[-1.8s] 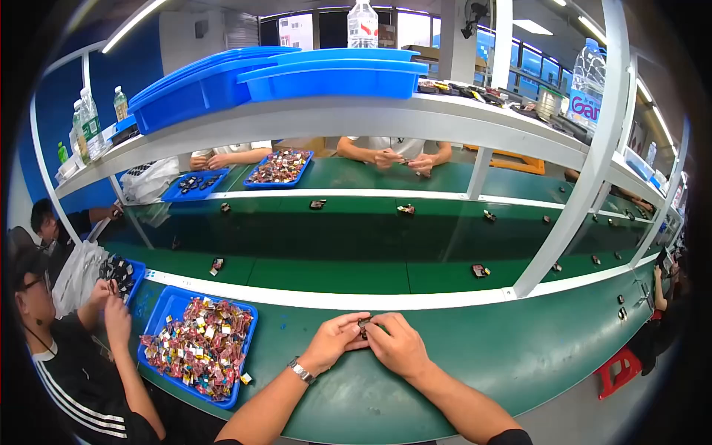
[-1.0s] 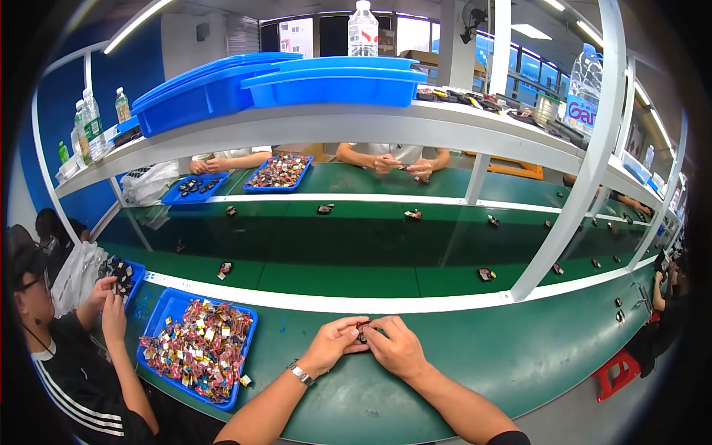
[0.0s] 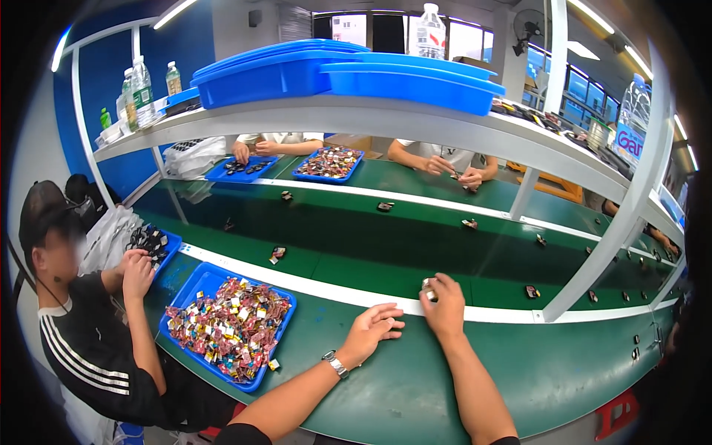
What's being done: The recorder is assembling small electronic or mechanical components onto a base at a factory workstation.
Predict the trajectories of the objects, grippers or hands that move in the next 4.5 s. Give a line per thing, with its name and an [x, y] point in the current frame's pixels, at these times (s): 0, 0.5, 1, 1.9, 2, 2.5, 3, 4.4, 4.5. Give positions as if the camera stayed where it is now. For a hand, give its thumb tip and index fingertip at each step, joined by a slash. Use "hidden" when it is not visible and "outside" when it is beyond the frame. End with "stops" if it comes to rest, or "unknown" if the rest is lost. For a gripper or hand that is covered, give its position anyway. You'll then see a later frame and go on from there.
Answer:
small black housing with circuit board: [429, 293] [455, 284] stops
small black housing with circuit board: [277, 255] [277, 255] [277, 258] [426, 345] [414, 350] [414, 336] [422, 347] [412, 335] [412, 334]
left hand: [391, 317]/[397, 307] [392, 317]/[380, 328] [400, 327]/[394, 322] [389, 319]/[396, 326] [388, 322]/[398, 328] [391, 330]/[399, 316] [394, 340]/[403, 325] stops
right hand: [425, 295]/[430, 281] [399, 272]/[403, 260] [301, 262]/[298, 234] [412, 346]/[417, 311] [404, 352]/[407, 314] [410, 336]/[413, 320] [412, 334]/[413, 325] [409, 343]/[407, 335] [409, 344]/[407, 335]

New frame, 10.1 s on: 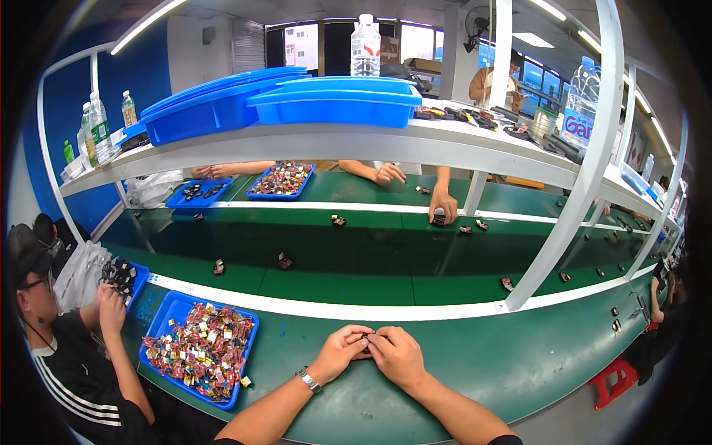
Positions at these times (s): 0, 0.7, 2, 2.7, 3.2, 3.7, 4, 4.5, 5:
small black housing with circuit board: [367, 343] [372, 346] [426, 287] stops
small black housing with circuit board: [285, 261] [285, 261] [306, 264] [366, 348] [371, 351] [366, 340] [360, 339] [369, 342] [374, 342]
left hand: [364, 340]/[370, 332] [365, 343]/[371, 334] [334, 320]/[334, 319] [353, 333]/[364, 329] [354, 337]/[362, 327] [358, 340]/[366, 330] stops
right hand: [371, 345]/[372, 337] [373, 340]/[374, 333] [312, 274]/[323, 256] [375, 346]/[372, 320] [374, 339]/[372, 331] [372, 351]/[368, 342] [372, 353]/[366, 345] [370, 350]/[369, 346] [367, 350]/[366, 344]

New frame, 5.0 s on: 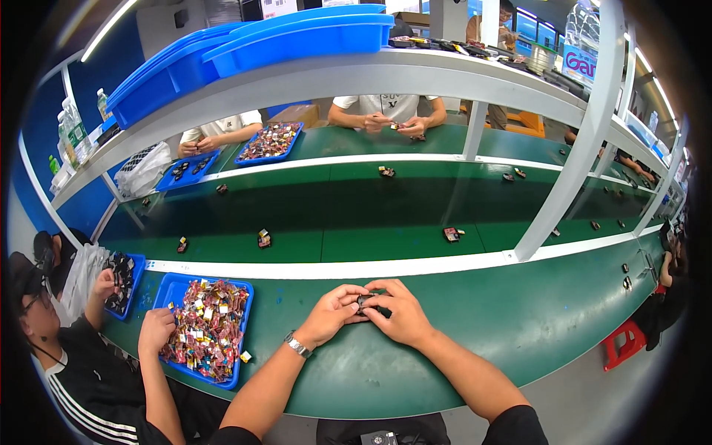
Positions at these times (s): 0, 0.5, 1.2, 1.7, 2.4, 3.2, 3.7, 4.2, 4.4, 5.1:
small black housing with circuit board: [367, 304] [369, 303] [365, 304] [359, 302] [365, 299] [356, 298] [357, 301] [360, 308] [362, 309] [369, 215]
right hand: [368, 311]/[366, 304] [365, 311]/[361, 303] [367, 310]/[361, 302] [366, 313]/[357, 301] [368, 310]/[361, 299] [370, 305]/[365, 296] [371, 301]/[368, 295] [369, 299]/[369, 290] [367, 301]/[368, 292] [369, 225]/[379, 209]

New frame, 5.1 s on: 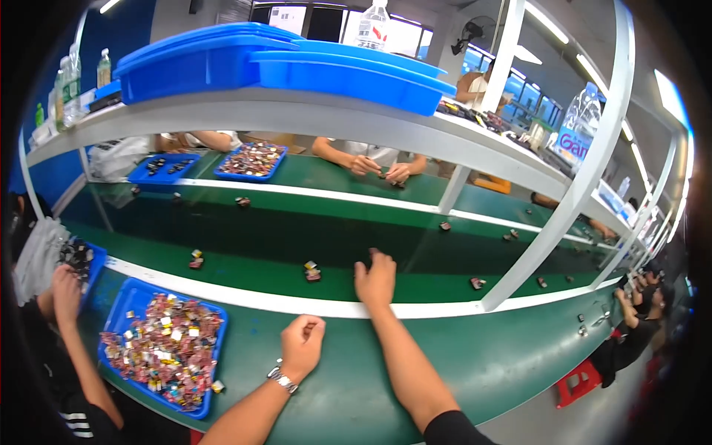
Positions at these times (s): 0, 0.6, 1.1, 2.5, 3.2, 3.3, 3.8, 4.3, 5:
small black housing with circuit board: [372, 257] [477, 281] stops
small black housing with circuit board: [313, 271] [351, 318] [344, 332] [357, 334] [359, 338] [359, 338] [360, 338] [359, 338] [357, 333]
left hand: [321, 323]/[322, 327] [322, 316]/[325, 320] [333, 332]/[340, 322] [341, 338]/[347, 323] [344, 340]/[349, 327] [343, 340]/[349, 328] [341, 338]/[348, 327] stops
right hand: [360, 264]/[372, 250] [341, 326]/[348, 302] [355, 343]/[357, 321] [357, 344]/[357, 337] [354, 347]/[351, 341] [354, 347]/[351, 341] [350, 345]/[347, 337] stops

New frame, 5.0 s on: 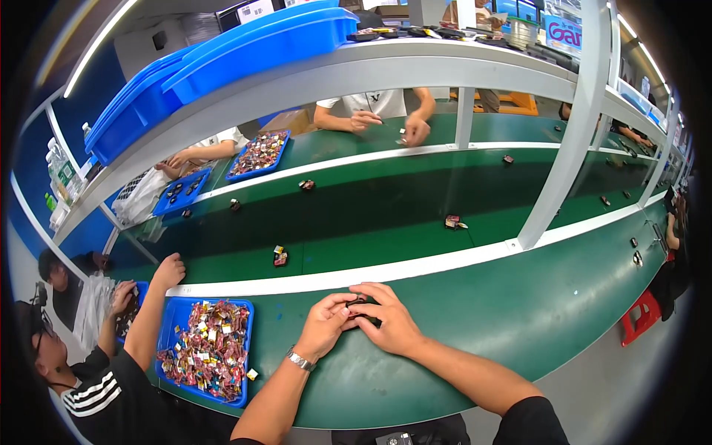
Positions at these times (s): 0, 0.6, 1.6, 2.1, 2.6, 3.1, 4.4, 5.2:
small black housing with circuit board: [355, 307] [359, 310] [364, 316] [362, 317] [403, 242] [423, 237] stops
small black housing with circuit board: [280, 257] [280, 257] [280, 257] [280, 257] [280, 257] [299, 261] [360, 334] [351, 328]
left hand: [348, 310]/[356, 298] [350, 308]/[358, 296] [356, 307]/[361, 300] [358, 313]/[358, 300] [359, 305]/[362, 297] [335, 291]/[335, 291] [354, 310]/[361, 298] [358, 314]/[365, 301]
right hand: [360, 320]/[354, 310] [363, 314]/[358, 307] [367, 306]/[365, 297] [362, 307]/[362, 297] [404, 233]/[405, 226] [321, 260]/[339, 247] [365, 317]/[363, 310] [369, 322]/[366, 316]

